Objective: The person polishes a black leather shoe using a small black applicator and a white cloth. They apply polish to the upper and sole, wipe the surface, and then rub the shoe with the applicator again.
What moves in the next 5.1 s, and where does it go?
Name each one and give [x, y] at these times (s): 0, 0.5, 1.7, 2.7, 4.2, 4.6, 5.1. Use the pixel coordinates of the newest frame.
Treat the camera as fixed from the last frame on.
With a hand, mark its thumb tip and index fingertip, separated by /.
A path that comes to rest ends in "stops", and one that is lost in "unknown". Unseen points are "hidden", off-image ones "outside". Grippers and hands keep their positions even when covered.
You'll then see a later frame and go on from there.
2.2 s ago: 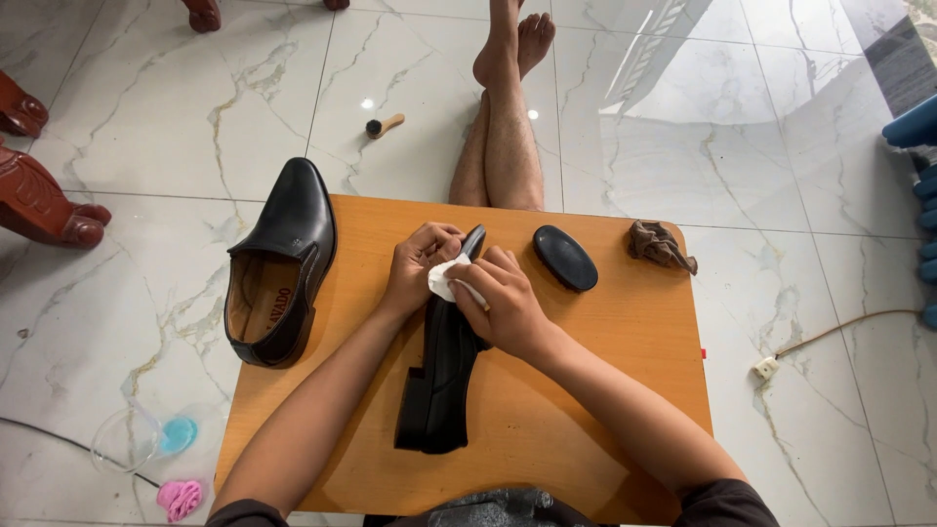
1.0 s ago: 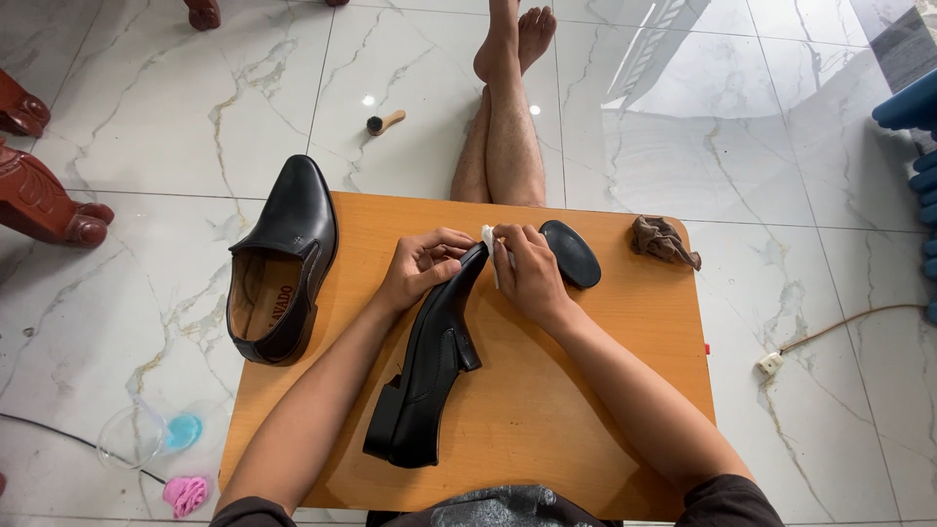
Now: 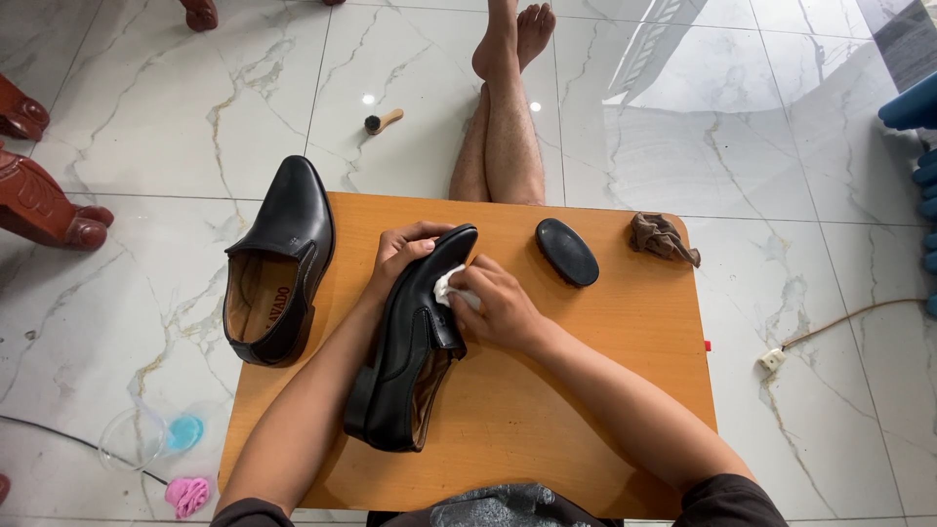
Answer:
black leather shoe: [413, 341] [405, 339] [408, 344] [426, 316] [455, 285] [459, 267] [457, 270]
white cloth: [449, 285] [470, 258] [486, 250] [492, 244] [459, 261] [425, 316] [407, 366]
left hand: [431, 243]/[453, 228] [418, 242]/[444, 226] [426, 247]/[449, 228] [450, 263]/[466, 224] [454, 262]/[465, 219] stops
right hand: [451, 290]/[451, 282] [466, 273]/[468, 265] [483, 262]/[486, 249] [491, 247]/[496, 242] [452, 273]/[458, 276] [430, 322]/[443, 323] [419, 366]/[431, 372]

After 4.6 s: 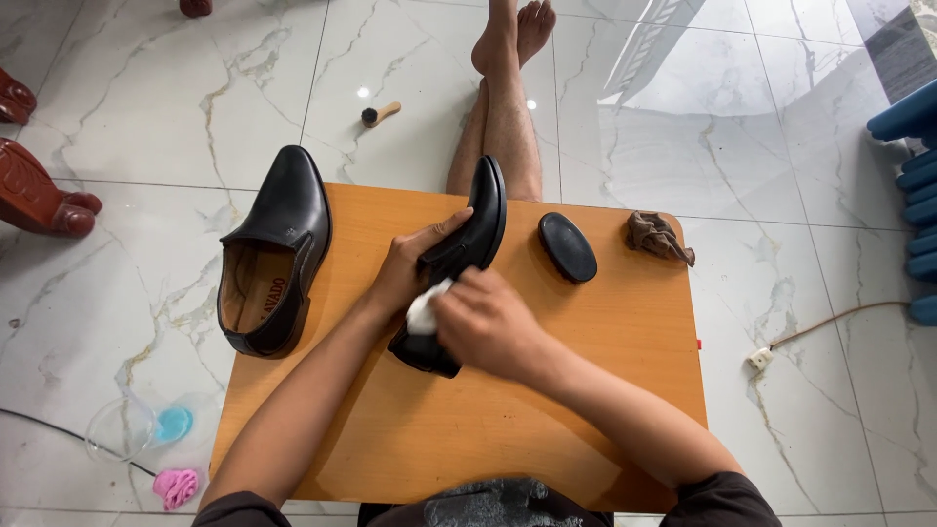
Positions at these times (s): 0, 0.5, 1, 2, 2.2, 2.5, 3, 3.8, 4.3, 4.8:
black leather shoe: [460, 261] [458, 263] [452, 281] [449, 281] [453, 287] [447, 307] stops
white cloth: [426, 309] [407, 358] [464, 267] [486, 245] [500, 226] [520, 209] [494, 255] [495, 256] [518, 221] [608, 258]
left hand: [456, 255]/[470, 211] [461, 252]/[471, 208] [457, 258]/[472, 214] [456, 263]/[472, 217] [451, 273]/[475, 231] [459, 287]/[483, 246] [455, 290]/[479, 248] [458, 285]/[482, 247] [461, 282]/[485, 259] [451, 276]/[467, 269]
right hand: [431, 314]/[444, 316] [419, 359]/[431, 365] [461, 276]/[474, 286] [487, 247]/[490, 254] [504, 229]/[504, 228] [520, 212]/[523, 210] [505, 255]/[514, 252] [507, 260]/[516, 255] [525, 239]/[532, 232] [616, 248]/[626, 231]

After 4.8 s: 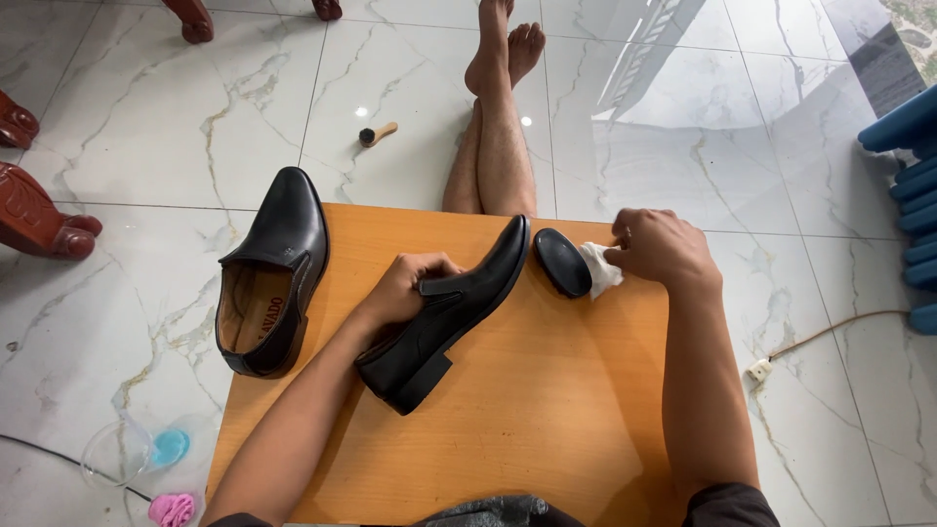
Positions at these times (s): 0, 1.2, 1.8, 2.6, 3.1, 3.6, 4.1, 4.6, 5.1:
black leather shoe: [444, 318] [443, 286] [442, 308] [440, 319] [443, 304] [439, 310] [427, 306] [424, 302] [437, 311]
white cloth: [600, 268] [625, 197] [489, 256] [449, 264] [400, 351] [514, 254] [492, 318] [497, 363] [497, 363]
brown cloth: [649, 249] [649, 249] [649, 249] [649, 249] [649, 249] [649, 249] [649, 249] [643, 230] [457, 278]
left hand: [445, 286]/[461, 279] [429, 282]/[440, 234] [414, 257]/[437, 212] [443, 254]/[463, 218] [441, 249]/[451, 213] [435, 253]/[450, 211] [405, 256]/[425, 208] [420, 248]/[432, 215] [405, 247]/[429, 234]
right hand: [608, 258]/[618, 241] [653, 194]/[636, 188] [490, 261]/[497, 255] [469, 271]/[467, 266] [422, 347]/[434, 354] [569, 242]/[561, 242] [529, 308]/[533, 296] [629, 244]/[645, 238] [464, 288]/[480, 280]

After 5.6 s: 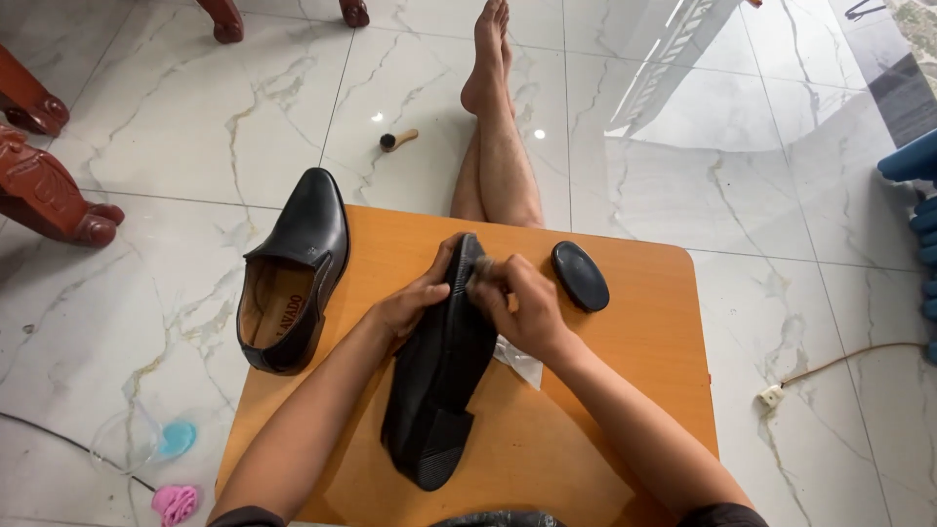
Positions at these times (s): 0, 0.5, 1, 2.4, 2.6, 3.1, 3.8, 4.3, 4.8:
black leather shoe: [441, 363] [423, 380] [413, 376] [428, 322] [429, 322] [423, 346] [432, 341] stops
white cloth: [520, 362] [520, 362] [520, 362] [520, 362] [520, 362] [520, 362] [520, 362] [520, 362] [490, 337]
brown cloth: [482, 278] [491, 269] [455, 296] [435, 329] [432, 335] [469, 217] [467, 302] [687, 283] [628, 303]
left hand: [452, 285]/[465, 235] [457, 280]/[481, 268] [463, 264]/[483, 283] [418, 225]/[439, 209] [419, 224]/[450, 225] [439, 246]/[451, 262] [445, 241]/[463, 248] [436, 240]/[465, 221] [454, 235]/[473, 228]
right hand: [474, 283]/[483, 280] [474, 277]/[485, 274] [446, 304]/[460, 301] [435, 348]/[451, 347] [443, 350]/[453, 353] [452, 232]/[465, 235] [462, 314]/[479, 325] [698, 271]/[706, 297] [507, 351]/[517, 326]

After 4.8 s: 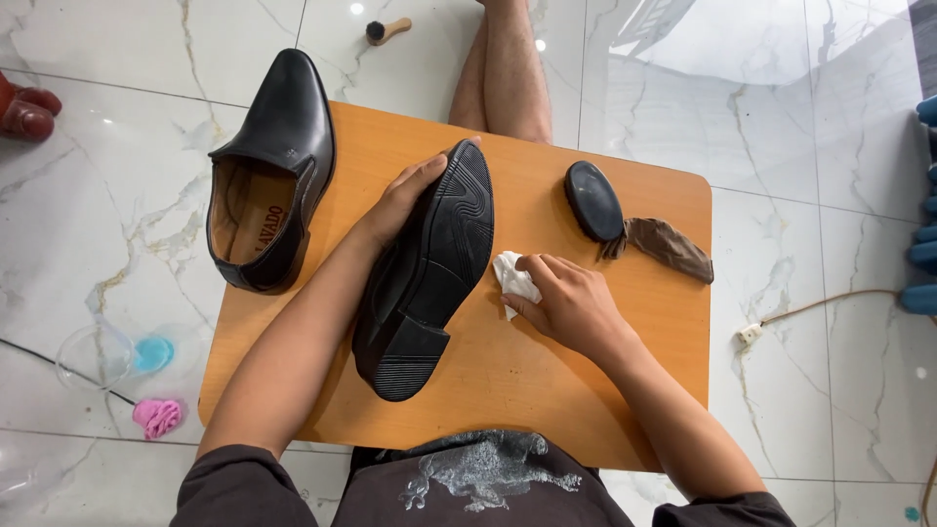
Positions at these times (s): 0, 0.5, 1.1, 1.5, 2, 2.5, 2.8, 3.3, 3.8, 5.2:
black leather shoe: [426, 271] [426, 271] [437, 293] [427, 296] [438, 287] [438, 286] [438, 279] [427, 282] [432, 276] [432, 259]
white cloth: [514, 278] [520, 273] [492, 195] [486, 194] [476, 205] [464, 220] [478, 233] [480, 223] [478, 222] [485, 258]
left hand: [461, 154]/[481, 148] [452, 154]/[478, 149] [461, 171]/[474, 206] [465, 180]/[477, 213] [467, 177]/[483, 199] [453, 171]/[468, 196] [456, 162]/[473, 182] [455, 180]/[470, 193] [453, 169]/[467, 189] [427, 156]/[450, 144]
right hand: [509, 290]/[522, 264] [522, 278]/[531, 262] [494, 192]/[498, 190] [484, 183]/[488, 183] [470, 219]/[473, 207] [464, 226]/[466, 232] [479, 243]/[486, 257] [489, 220]/[492, 221] [486, 221]/[486, 229] [488, 264]/[487, 260]

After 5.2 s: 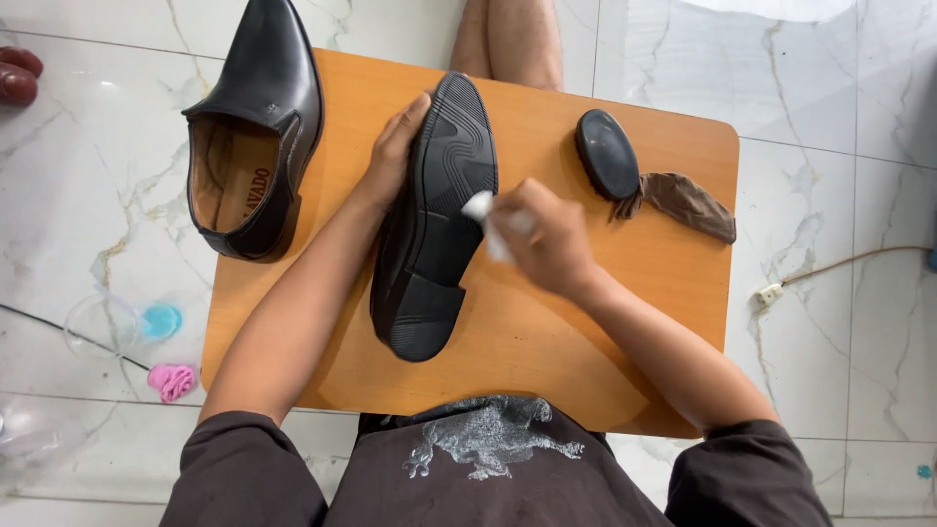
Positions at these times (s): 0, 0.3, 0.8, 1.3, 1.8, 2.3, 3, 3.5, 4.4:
white cloth: [488, 217] [552, 223] [616, 173] [687, 136] stops
black oval shoe brush: [608, 154] [608, 154] [608, 154] [608, 154] [548, 177] [439, 236] [550, 112] [532, 131] [521, 150]
left hand: [423, 102]/[450, 88] [433, 104]/[460, 92] [427, 106]/[456, 104] [439, 110]/[473, 115] [445, 104]/[481, 113] [439, 107]/[473, 112] [449, 114]/[476, 86] [455, 114]/[481, 87] [462, 123]/[493, 97]
right hand: [493, 222]/[491, 218] [562, 211]/[551, 211] [636, 170]/[630, 160] [656, 113]/[674, 122] [537, 195]/[565, 167] [455, 229]/[488, 234] [547, 117]/[564, 81] [510, 154]/[528, 101] [484, 191]/[501, 108]

